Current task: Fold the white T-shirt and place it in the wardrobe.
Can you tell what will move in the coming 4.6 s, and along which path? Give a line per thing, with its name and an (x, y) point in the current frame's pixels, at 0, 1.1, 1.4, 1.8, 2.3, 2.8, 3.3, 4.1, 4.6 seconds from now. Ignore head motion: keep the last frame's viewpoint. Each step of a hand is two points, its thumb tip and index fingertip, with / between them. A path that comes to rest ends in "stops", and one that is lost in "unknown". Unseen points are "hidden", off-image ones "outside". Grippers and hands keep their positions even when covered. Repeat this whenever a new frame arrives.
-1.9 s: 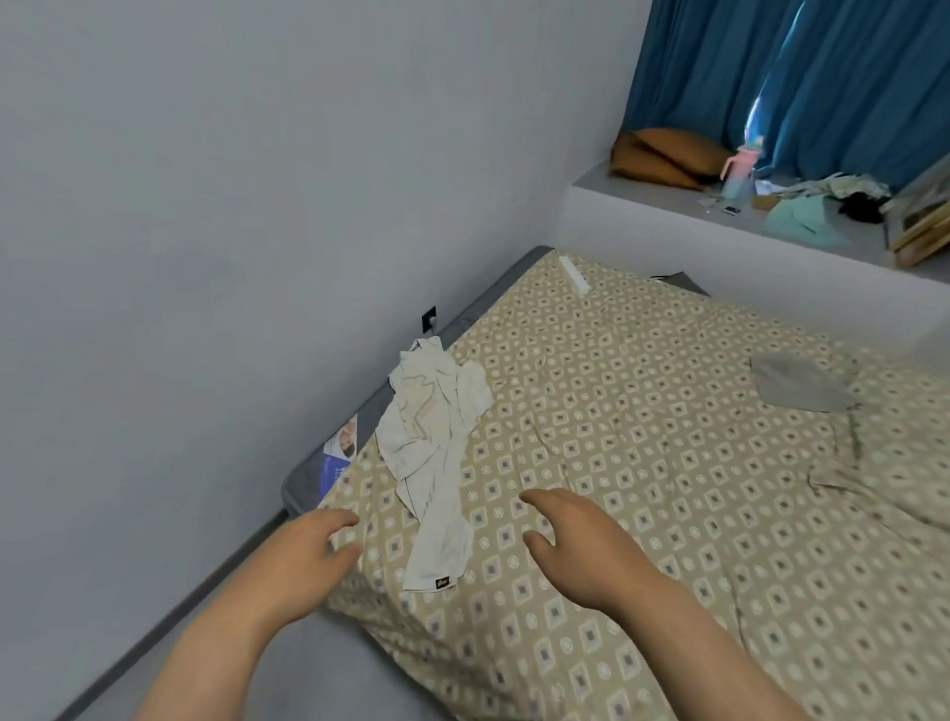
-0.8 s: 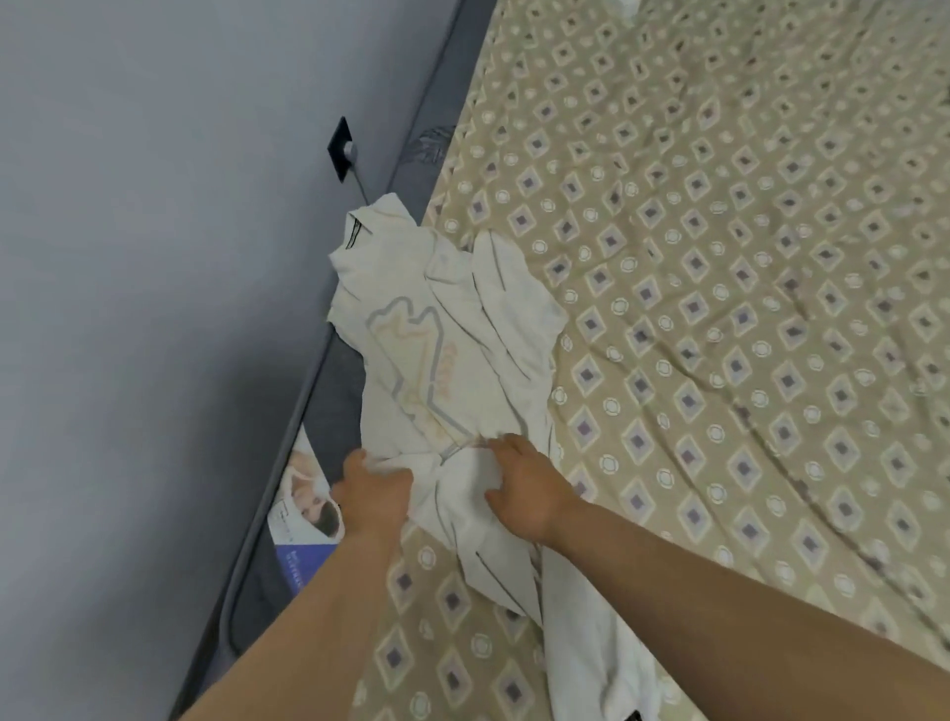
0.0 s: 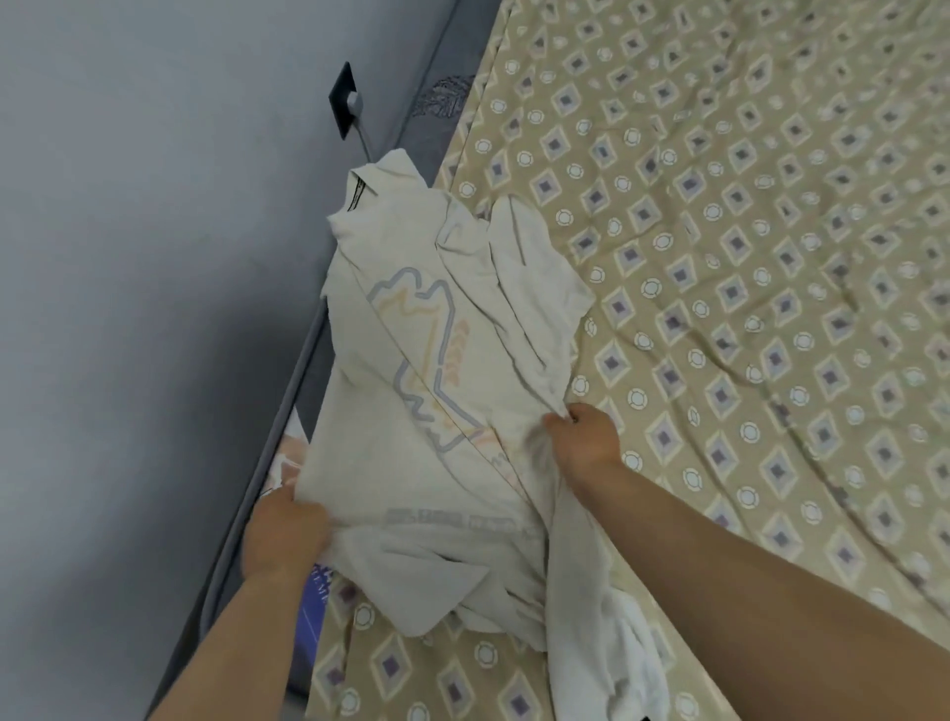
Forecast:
white T-shirt: (453, 424) (500, 458) (509, 470) (500, 492) (510, 480) (499, 438) outside hidden hidden
left hand: (308, 516)/(313, 511) (502, 336)/(487, 311) (528, 385)/(519, 381) (498, 426)/(524, 410) (527, 355)/(511, 334) (618, 444)/(590, 418) unknown
right hand: (553, 414)/(551, 414) (661, 435)/(658, 424) (774, 493)/(788, 492) (585, 419)/(590, 425) (653, 478)/(681, 493) (659, 531)/(643, 517) outside unknown

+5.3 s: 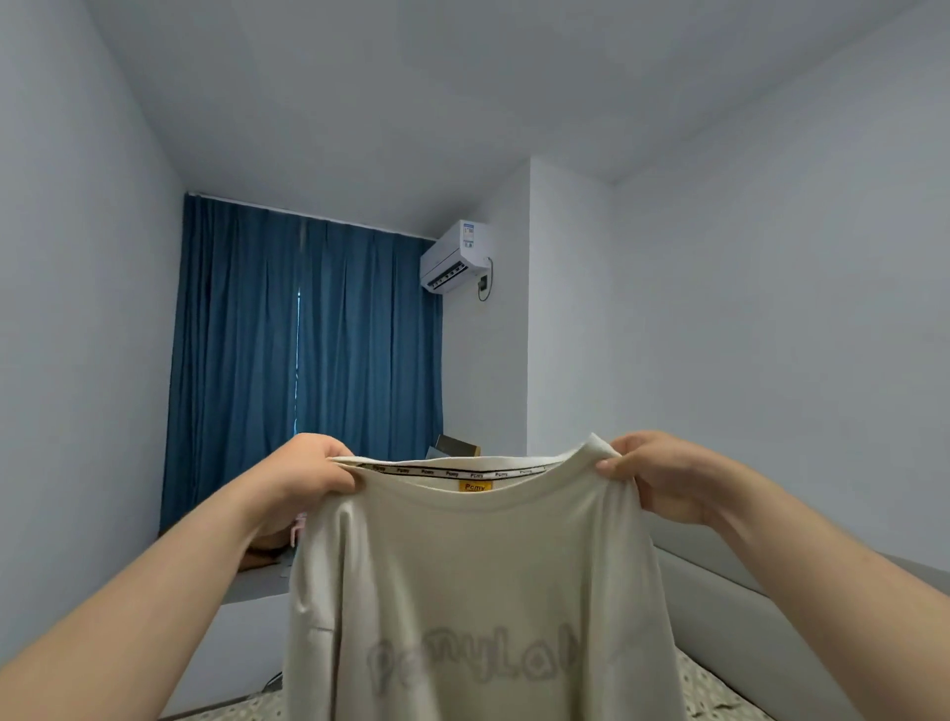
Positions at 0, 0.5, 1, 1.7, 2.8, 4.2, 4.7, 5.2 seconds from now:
white T-shirt: (475, 602) (498, 591) (501, 604) (459, 661) (404, 702) (392, 679) (395, 667) outside
left hand: (338, 492)/(352, 487) (383, 413)/(386, 430) (395, 454)/(378, 462) (351, 463)/(344, 496) (300, 512)/(294, 542) (323, 498)/(327, 514) (307, 488)/(293, 508) (249, 720)/outside
right hand: (596, 474)/(587, 481) (610, 451)/(605, 463) (627, 427)/(668, 449) (647, 445)/(672, 490) (652, 423)/(688, 462) (622, 404)/(651, 444) (601, 413)/(621, 446) (626, 700)/outside

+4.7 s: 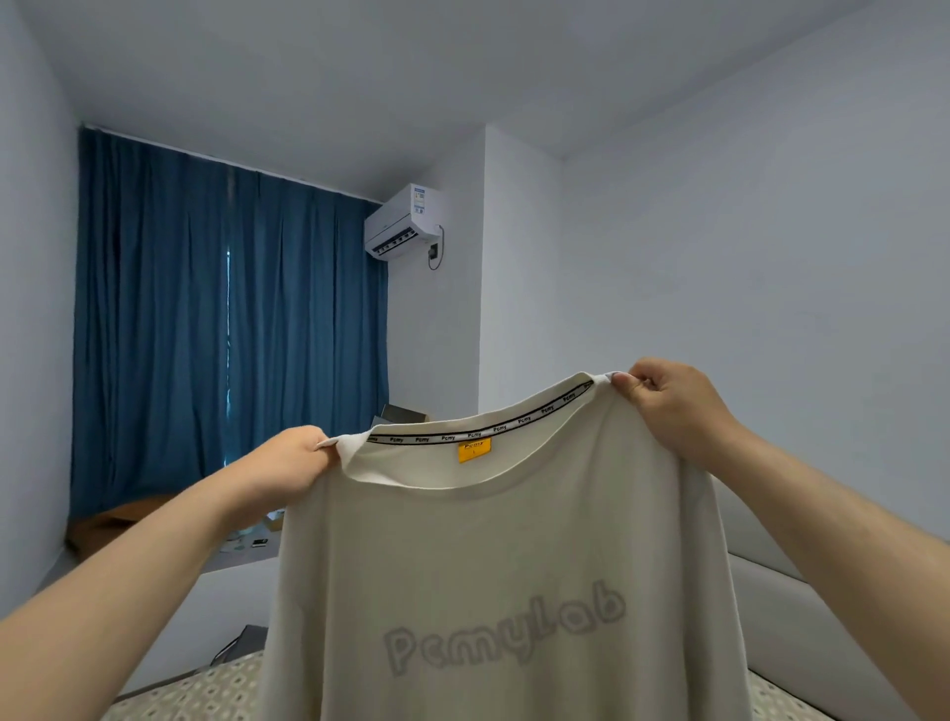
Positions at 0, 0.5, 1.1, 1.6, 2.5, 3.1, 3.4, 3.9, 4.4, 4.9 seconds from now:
white T-shirt: (497, 580) outside outside outside outside outside outside outside outside outside
left hand: (333, 447)/(323, 466) (317, 654)/(294, 666) outside outside outside outside outside outside outside outside
right hand: (614, 372)/(632, 400) (637, 603)/(662, 633) outside outside outside outside outside outside outside outside

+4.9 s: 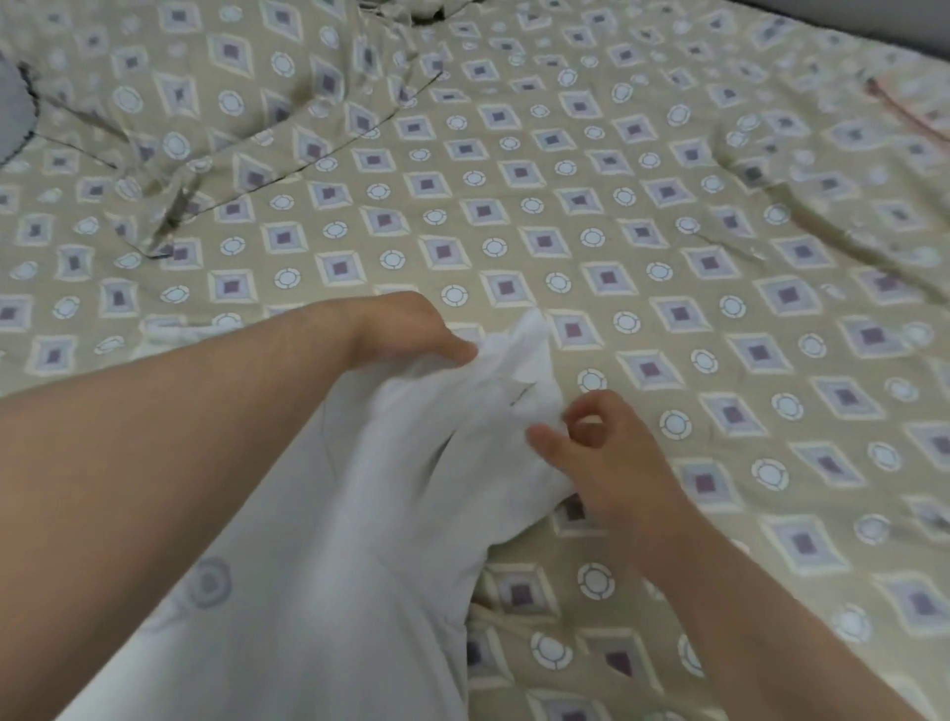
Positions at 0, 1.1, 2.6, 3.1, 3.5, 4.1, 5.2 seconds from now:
white T-shirt: (327, 565) (355, 588) (183, 672) (128, 661) (111, 661) (86, 670) (156, 623)
left hand: (471, 351)/(435, 361) (521, 338)/(496, 340) outside outside outside outside outside
right hand: (518, 424)/(550, 425) (570, 496)/(610, 523) outside/(20, 527) outside/(32, 521) outside/(37, 519) outside/(38, 523) outside

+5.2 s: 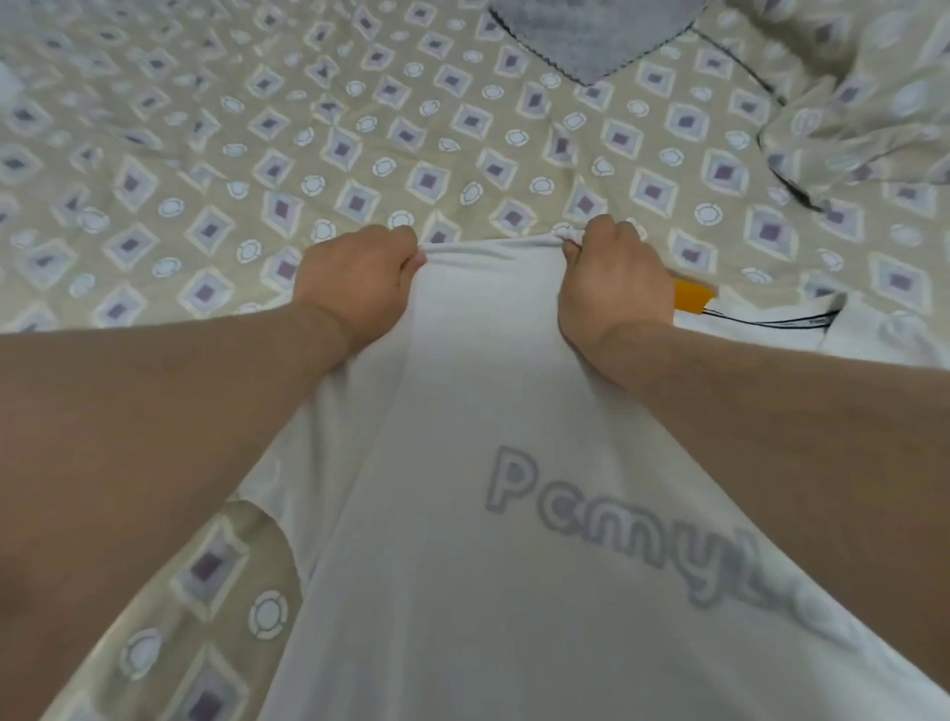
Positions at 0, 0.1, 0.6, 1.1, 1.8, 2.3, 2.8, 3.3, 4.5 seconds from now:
white T-shirt: (549, 520) (547, 520) (551, 510) (535, 507) (493, 561) (536, 529) (531, 565) (637, 648) outside
left hand: (414, 242)/(393, 262) (413, 241)/(390, 261) (286, 290)/(252, 298) (198, 422)/(210, 413) (141, 353)/(219, 370) (131, 519)/(137, 449) (213, 440)/(206, 443) (217, 407)/(226, 299) outside
right hand: (577, 236)/(598, 240) (573, 234)/(593, 235) (597, 306)/(610, 256) (235, 555)/(306, 527) (328, 473)/(351, 447) (335, 479)/(354, 454) (324, 476)/(353, 453) outside/(670, 711) outside

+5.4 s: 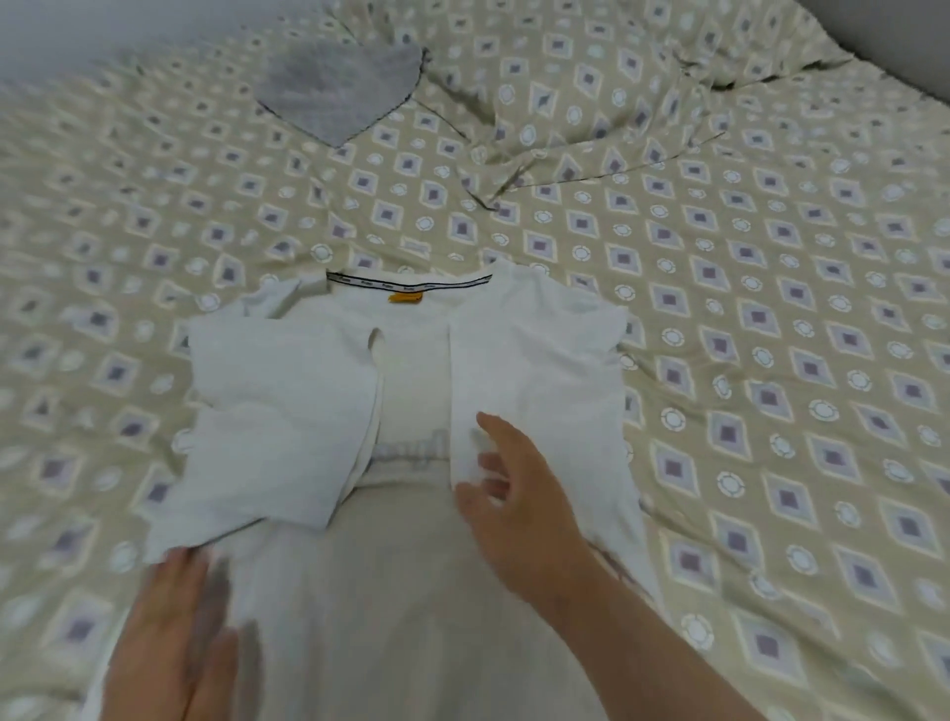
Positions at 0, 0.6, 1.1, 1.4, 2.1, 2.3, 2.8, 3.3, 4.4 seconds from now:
white T-shirt: (408, 520) (381, 716) outside outside outside outside outside outside outside
left hand: (246, 591)/(212, 522) outside outside outside outside outside outside outside outside
right hand: (458, 481)/(474, 413) outside outside outside outside outside outside outside outside

